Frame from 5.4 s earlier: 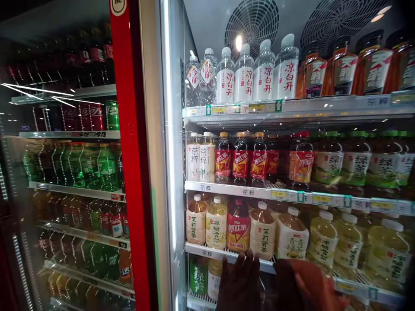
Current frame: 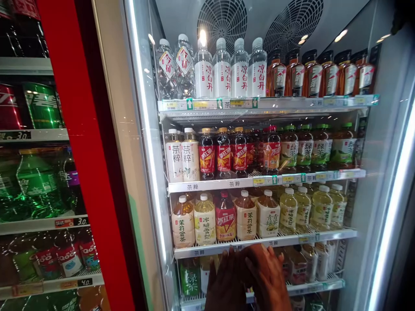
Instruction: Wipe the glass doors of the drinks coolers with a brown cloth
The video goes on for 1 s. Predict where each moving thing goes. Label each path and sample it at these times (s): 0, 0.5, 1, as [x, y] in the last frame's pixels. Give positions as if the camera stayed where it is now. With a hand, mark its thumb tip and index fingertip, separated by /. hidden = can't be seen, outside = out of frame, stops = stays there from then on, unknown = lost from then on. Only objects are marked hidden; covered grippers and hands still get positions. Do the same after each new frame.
brown cloth: [252, 262] [264, 258] [277, 262]
left hand: [242, 279]/[242, 258] [248, 274]/[249, 257] [255, 282]/[255, 264]
right hand: [257, 278]/[248, 263] [269, 274]/[263, 259] [279, 277]/[272, 262]

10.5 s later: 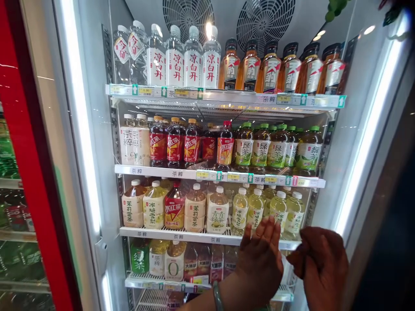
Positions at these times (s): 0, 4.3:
left hand: [279, 252]/[279, 227] [96, 239]/[102, 215]

